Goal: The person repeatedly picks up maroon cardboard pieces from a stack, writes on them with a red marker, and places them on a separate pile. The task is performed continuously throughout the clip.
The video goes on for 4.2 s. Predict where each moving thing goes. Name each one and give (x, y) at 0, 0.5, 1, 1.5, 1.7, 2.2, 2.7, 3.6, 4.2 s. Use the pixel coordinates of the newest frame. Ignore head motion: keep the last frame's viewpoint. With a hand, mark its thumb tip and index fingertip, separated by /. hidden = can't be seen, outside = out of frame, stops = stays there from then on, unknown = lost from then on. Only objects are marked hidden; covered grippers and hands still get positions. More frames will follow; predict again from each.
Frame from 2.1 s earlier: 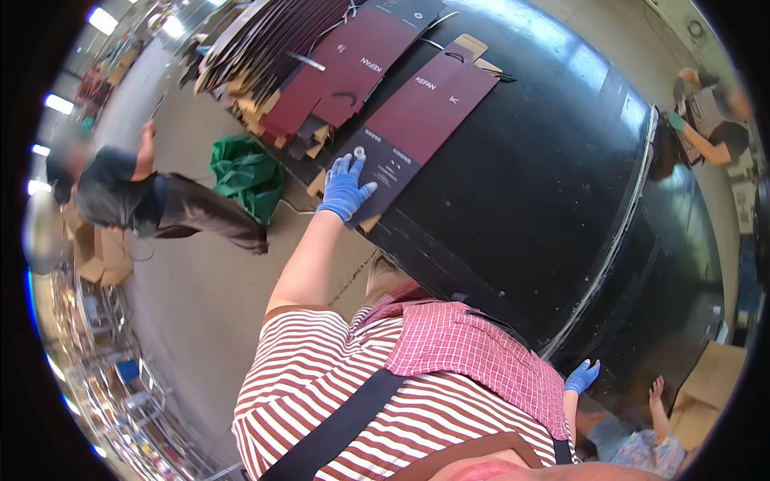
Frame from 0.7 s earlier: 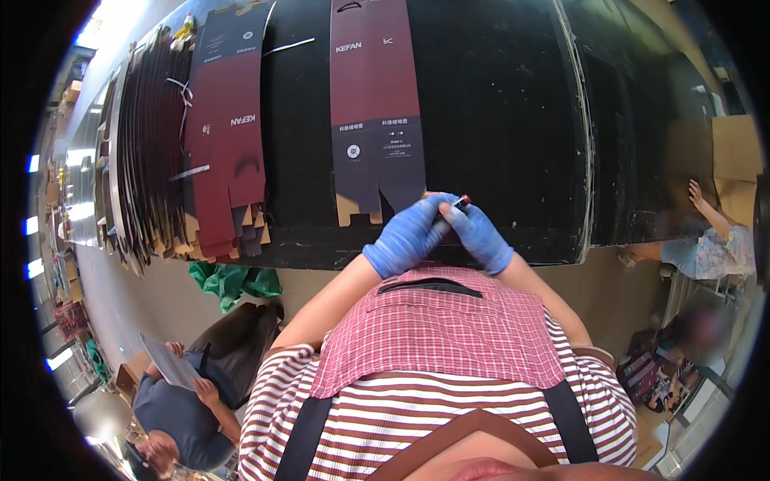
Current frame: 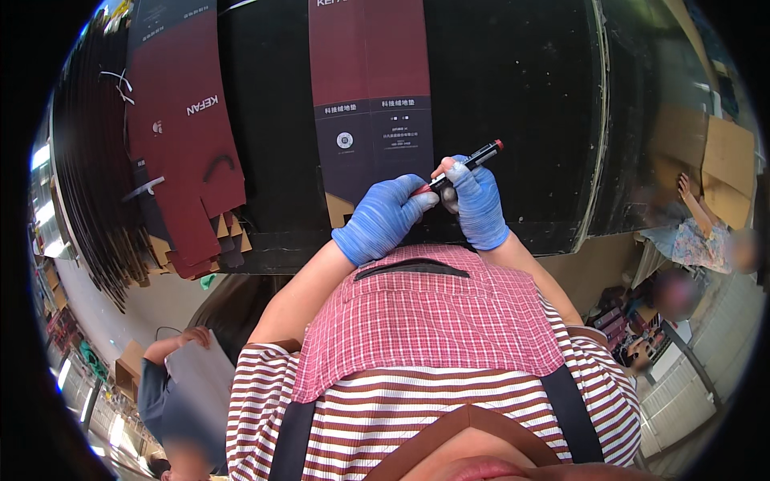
red marker pen: (461, 167) (491, 145) (451, 131) (449, 131) (449, 130) (462, 145) (508, 140) (483, 136) (460, 131)
flat maroon cardboard box: (371, 78) (371, 78) (370, 81) (369, 82) (369, 82) (369, 76) (449, 54) (378, 77) (375, 76)
left hand: (431, 196)/(424, 198) (433, 207)/(428, 223) (407, 166)/(406, 159) unknown
right hand: (450, 161)/(439, 180) (493, 130)/(480, 146) (427, 126)/(426, 119) (423, 126)/(423, 122) (424, 125)/(424, 121) (444, 134)/(452, 120) (467, 133)/(491, 108) (458, 125)/(459, 116) (434, 127)/(435, 120)

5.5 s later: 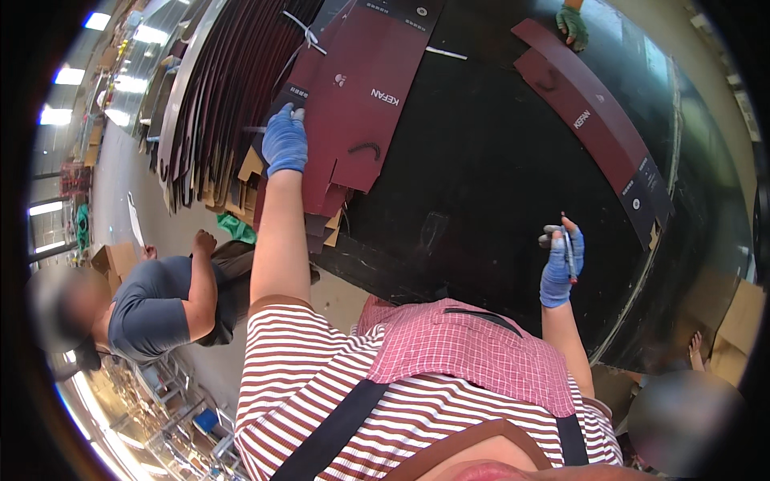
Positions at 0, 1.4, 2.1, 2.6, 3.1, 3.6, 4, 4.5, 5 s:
red marker pen: (568, 249) (692, 353) (546, 238) (535, 216) (548, 220) (529, 248) (558, 222) (550, 209) (555, 215)
flat maroon cardboard box: (363, 90) (564, 271) (475, 155) (476, 157) (478, 157) (503, 144) (484, 145) stops
left hand: (300, 109)/(288, 106) (503, 188)/(508, 180) (437, 187)/(432, 194) (437, 190)/(429, 195) (437, 186)/(435, 193) (455, 182)/(454, 172) (493, 258)/(503, 226) (488, 258)/(500, 228) (487, 247)/(497, 222)
right hand: (557, 235)/(565, 220) (697, 333)/(705, 327) (530, 231)/(534, 225) (514, 207)/(517, 204) (539, 204)/(544, 197) (510, 242)/(513, 222) (543, 209)/(545, 200) (528, 203)/(531, 198) (540, 201)/(543, 194)

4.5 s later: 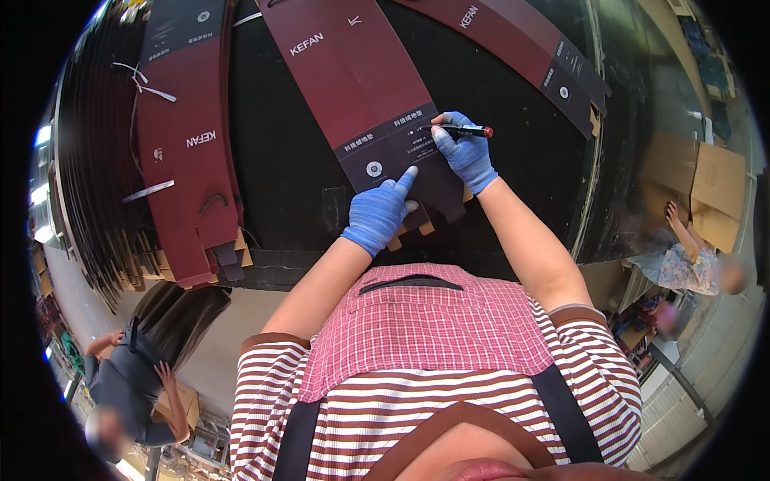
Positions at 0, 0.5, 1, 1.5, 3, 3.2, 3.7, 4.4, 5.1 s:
red marker pen: (461, 129) (469, 133) (541, 159) (547, 169) (435, 125) (442, 111) (576, 164) (601, 219) (439, 133)
flat maroon cardboard box: (359, 90) (360, 89) (448, 68) (483, 56) (535, 68) stops
flat maroon cardboard box: (183, 144) (183, 144) (183, 144) (191, 139) (285, 70) (312, 66) (362, 103) (335, 85) (338, 91)
left hand: (412, 206)/(412, 168) (405, 195)/(405, 165) (423, 142)/(427, 122) (170, 202)/(155, 211) (282, 123)/(260, 128) (315, 114)/(318, 122) (302, 110)/(311, 105) (265, 87)/(286, 61) (400, 199)/(399, 174)
right hand: (433, 131)/(434, 124) (446, 125)/(447, 115) (524, 139)/(523, 128) (536, 155)/(537, 142) (417, 120)/(420, 105) (424, 102)/(432, 92) (561, 135)/(563, 127) (600, 198)/(594, 182) (414, 134)/(415, 126)

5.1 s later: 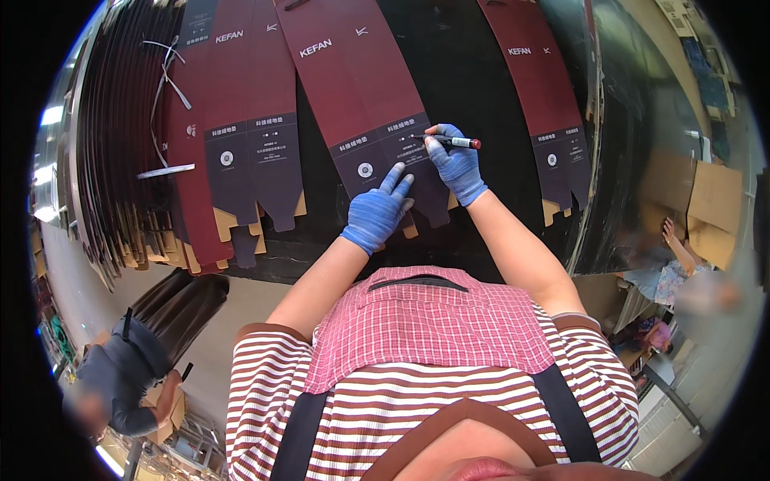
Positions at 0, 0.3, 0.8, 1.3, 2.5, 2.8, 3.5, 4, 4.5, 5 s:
red marker pen: (449, 141) (448, 139) (456, 142) (478, 149) (417, 171) (414, 171) (429, 173) (577, 185) (494, 169) (423, 139)
flat maroon cardboard box: (357, 96) (358, 99) (355, 94) (335, 81) (365, 102) (365, 100) (365, 95) (543, 128) (577, 181) (577, 181)
flat maroon cardboard box: (250, 87) (250, 87) (250, 87) (250, 87) (250, 87) (250, 87) (250, 87) (250, 87) (255, 85) (325, 75)
left hand: (409, 202)/(409, 178) (409, 204)/(408, 181) (399, 196)/(401, 174) (325, 120)/(316, 89) (374, 207)/(373, 187) (374, 207)/(373, 187) (312, 148)/(299, 138) (490, 161)/(486, 145) (243, 156)/(209, 154) (307, 145)/(288, 141)
right hand: (426, 140)/(427, 133) (424, 140)/(425, 134) (437, 136)/(437, 124) (457, 137)/(455, 127) (396, 171)/(398, 160) (393, 172)/(394, 162) (406, 172)/(406, 161) (566, 171)/(563, 156) (476, 163)/(473, 154) (400, 138)/(396, 132)

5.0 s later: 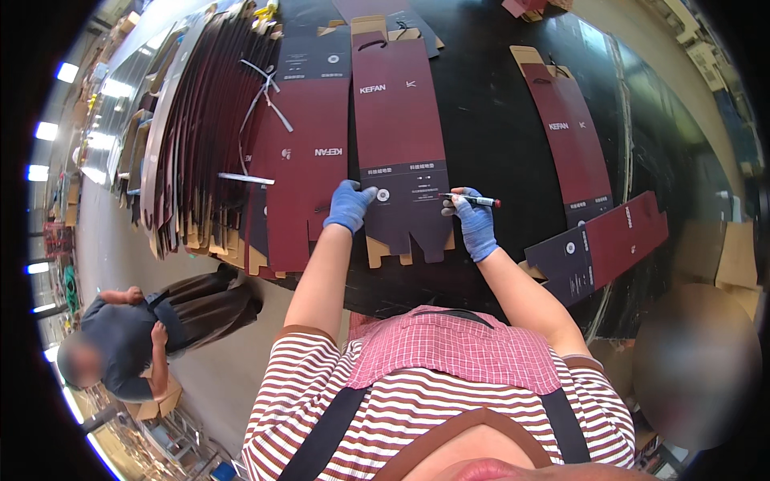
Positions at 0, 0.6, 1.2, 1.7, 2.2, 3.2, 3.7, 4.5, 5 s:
red marker pen: (473, 200) (482, 214) (485, 216) (505, 216) (524, 222) (481, 225) (526, 239) (523, 239) (572, 239)
flat maroon cardboard box: (398, 132) (434, 160) (434, 161) (427, 156) (444, 156) (440, 158) (484, 158) (587, 198) (587, 198)
flat maroon cardboard box: (309, 150) (309, 150) (309, 150) (309, 150) (309, 150) (309, 150) (309, 150) (315, 151) (354, 139)
left hand: (374, 189)/(357, 183) (429, 243)/(428, 222) (430, 242)/(429, 221) (392, 205)/(390, 193) (438, 247)/(438, 224) (426, 236)/(426, 217) (435, 211)/(441, 205) (303, 160)/(273, 153) (327, 140)/(326, 135)
right hand: (454, 196)/(451, 191) (464, 212)/(465, 204) (465, 213)/(466, 207) (488, 209)/(485, 205) (507, 214)/(507, 206) (463, 222)/(466, 216) (510, 228)/(508, 223) (508, 233)/(506, 227) (566, 228)/(566, 223)

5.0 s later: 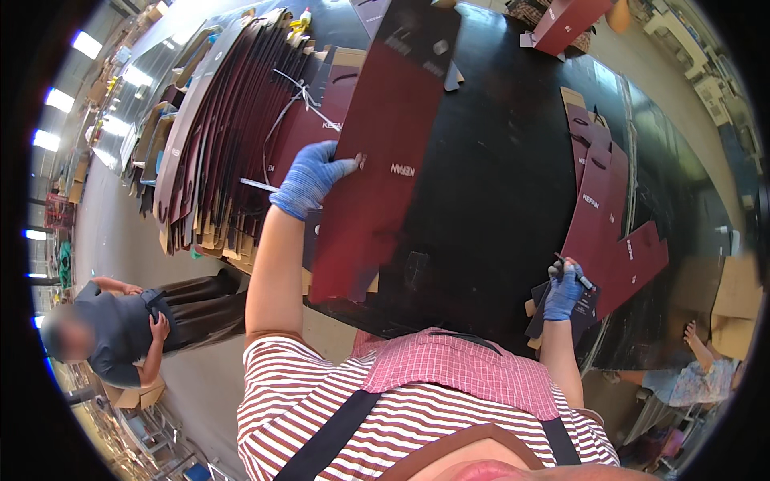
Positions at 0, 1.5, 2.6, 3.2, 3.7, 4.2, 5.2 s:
red marker pen: (575, 273) (491, 247) (508, 256) (590, 296) (532, 267) (522, 263) (616, 318)
flat maroon cardboard box: (383, 162) (440, 190) (447, 182) (507, 202) (494, 201) (493, 203) (590, 235)
left hand: (357, 160)/(355, 155) (450, 283)/(457, 262) (427, 226)/(420, 226) (484, 300)/(493, 280) (475, 289)/(483, 267) (475, 290)/(484, 268) (532, 276)/(529, 255)
right hand: (570, 262)/(570, 258) (473, 244)/(475, 237) (493, 249)/(491, 244) (586, 280)/(582, 275) (518, 258)/(519, 254) (507, 257)/(511, 252) (611, 300)/(609, 294)

